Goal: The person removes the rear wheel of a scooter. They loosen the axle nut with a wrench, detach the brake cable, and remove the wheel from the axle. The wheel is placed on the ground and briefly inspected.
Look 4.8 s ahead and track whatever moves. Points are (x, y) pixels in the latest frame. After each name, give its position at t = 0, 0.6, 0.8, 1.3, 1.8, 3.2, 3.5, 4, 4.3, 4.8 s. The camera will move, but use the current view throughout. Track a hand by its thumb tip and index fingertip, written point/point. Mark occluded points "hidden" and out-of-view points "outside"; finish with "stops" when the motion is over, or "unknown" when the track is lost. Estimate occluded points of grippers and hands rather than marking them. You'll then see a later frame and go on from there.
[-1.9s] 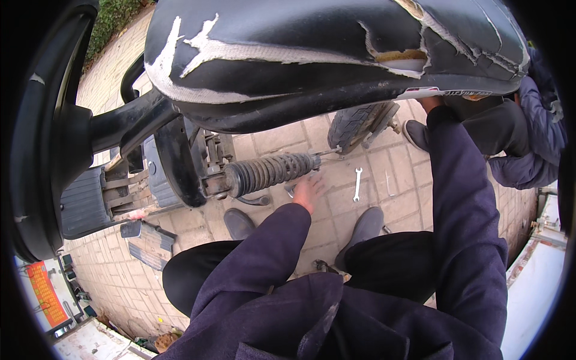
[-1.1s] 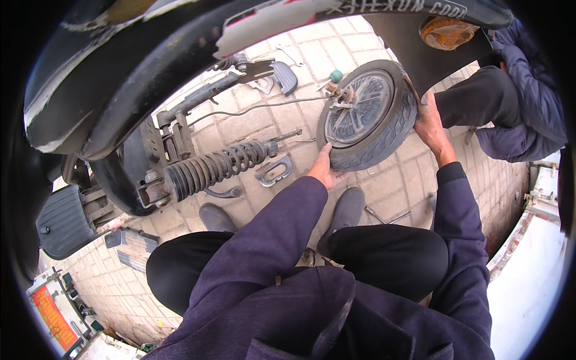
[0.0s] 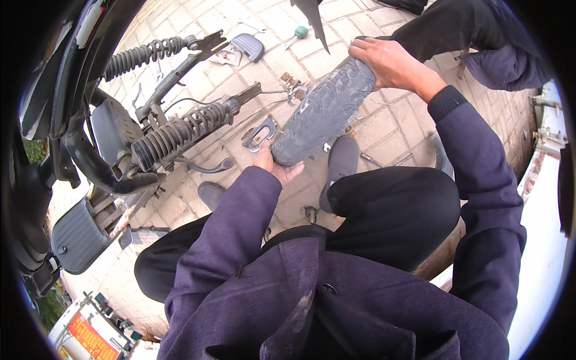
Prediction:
scooter wheel with black tire and hub motor: (324, 112) (303, 93) (301, 93) (315, 82) (322, 80) (315, 88) (319, 86) (320, 85) (324, 83) (326, 78)
left hand: (270, 137)/(291, 144) (281, 126)/(264, 101) (288, 111)/(275, 91) (288, 93)/(285, 88) (308, 79)/(308, 81) (304, 71)/(306, 57) (311, 72)/(306, 57) (310, 72)/(305, 67) (314, 91)/(309, 76) (313, 83)/(313, 84)
right hand: (371, 80)/(355, 54) (345, 63)/(338, 28) (338, 71)/(321, 29) (336, 56)/(350, 51) (315, 61)/(321, 61) (331, 78)/(333, 71) (340, 71)/(332, 70) (319, 91)/(326, 77) (329, 77)/(333, 72) (320, 79)/(331, 78)

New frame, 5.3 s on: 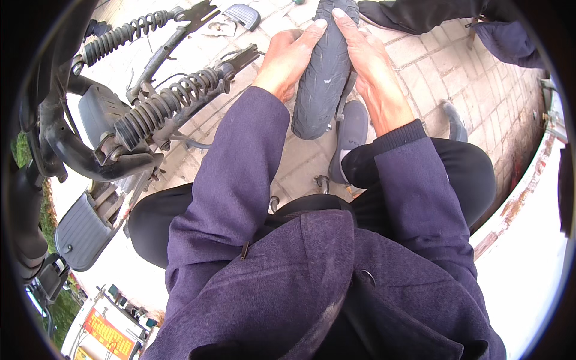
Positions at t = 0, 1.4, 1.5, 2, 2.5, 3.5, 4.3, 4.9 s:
scooter wheel with black tire and hub motor: (327, 65) (325, 50) (323, 48) (320, 35) (324, 53) (337, 38) (332, 57) (328, 57)
left hand: (320, 23)/(319, 38) (316, 57)/(310, 57) (314, 48)/(309, 52) (311, 29)/(311, 34) (311, 36)/(317, 39) (334, 79)/(323, 59) (364, 89)/(323, 59) (314, 114)/(289, 77)
right hand: (335, 15)/(328, 24) (335, 42)/(334, 39) (332, 48)/(334, 43) (305, 63)/(331, 51) (318, 49)/(337, 52) outside/(354, 14) (347, 43)/(350, 56) (333, 50)/(368, 48)

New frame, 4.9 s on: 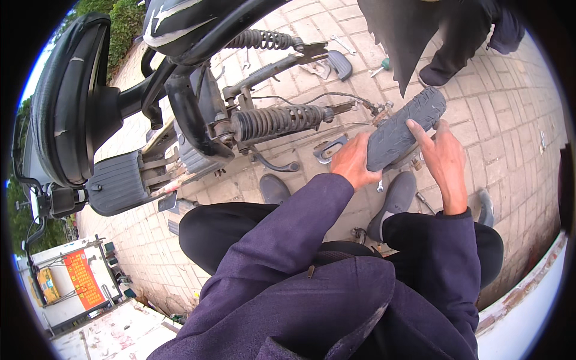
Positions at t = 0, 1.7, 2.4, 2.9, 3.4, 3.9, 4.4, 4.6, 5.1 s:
scooter wheel with black tire and hub motor: (404, 130) (385, 122) (398, 120) (396, 123) (417, 155) (412, 158) stops
left hand: (379, 174)/(370, 136) (372, 136)/(346, 110) (384, 135)/(360, 110) (378, 120)/(353, 99) (402, 205)/(400, 167) (405, 218)/(402, 179) stops
right hand: (411, 127)/(435, 131) (392, 136)/(399, 100) (412, 130)/(416, 94) (410, 117)/(413, 88) (441, 148)/(440, 138) (451, 145)/(446, 138) (454, 140)/(450, 132) stops

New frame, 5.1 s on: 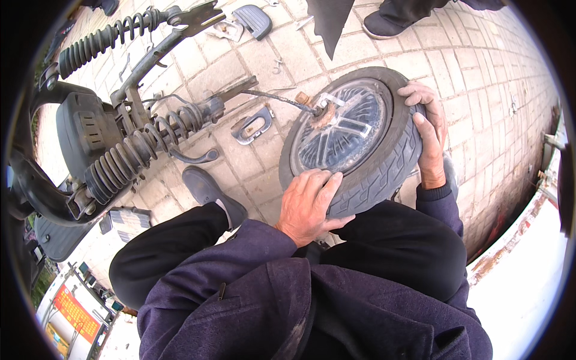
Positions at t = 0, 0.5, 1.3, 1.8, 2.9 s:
scooter wheel with black tire and hub motor: (351, 139) (352, 138) (352, 137) (355, 123) (294, 83)
left hand: (345, 216)/(341, 172) (346, 214)/(341, 171) (346, 215)/(336, 169) (343, 189)/(321, 142) (242, 160)/(209, 146)
right hand: (416, 118)/(410, 103) (416, 116)/(410, 101) (418, 110)/(409, 97) (411, 63)/(392, 59) (328, 3)/outside

